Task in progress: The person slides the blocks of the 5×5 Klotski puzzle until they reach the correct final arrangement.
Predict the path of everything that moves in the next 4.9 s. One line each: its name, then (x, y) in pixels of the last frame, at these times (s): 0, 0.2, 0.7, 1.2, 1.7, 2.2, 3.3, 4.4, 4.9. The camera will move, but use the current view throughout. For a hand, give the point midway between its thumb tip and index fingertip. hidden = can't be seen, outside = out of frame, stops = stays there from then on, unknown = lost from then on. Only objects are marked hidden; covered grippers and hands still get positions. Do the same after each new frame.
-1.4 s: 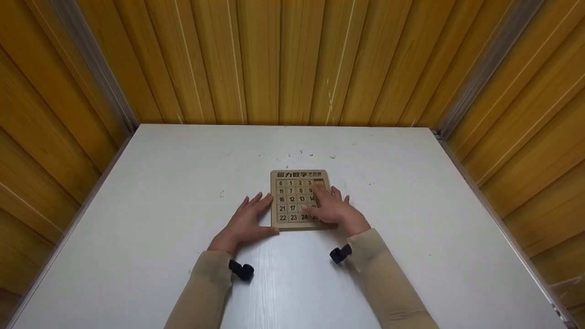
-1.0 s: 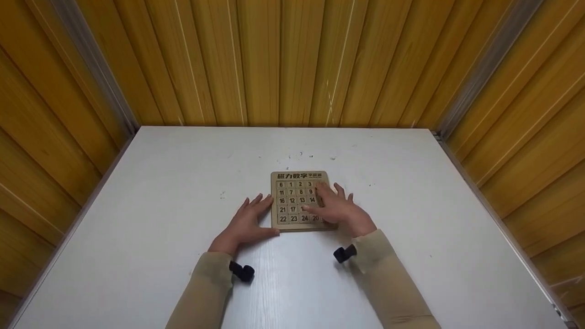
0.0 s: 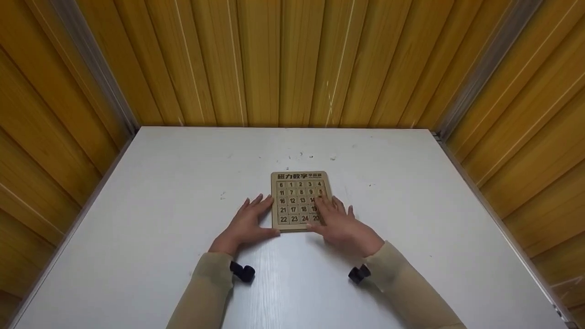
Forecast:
right hand: (316, 213) (317, 222) (317, 215) (320, 235) unknown

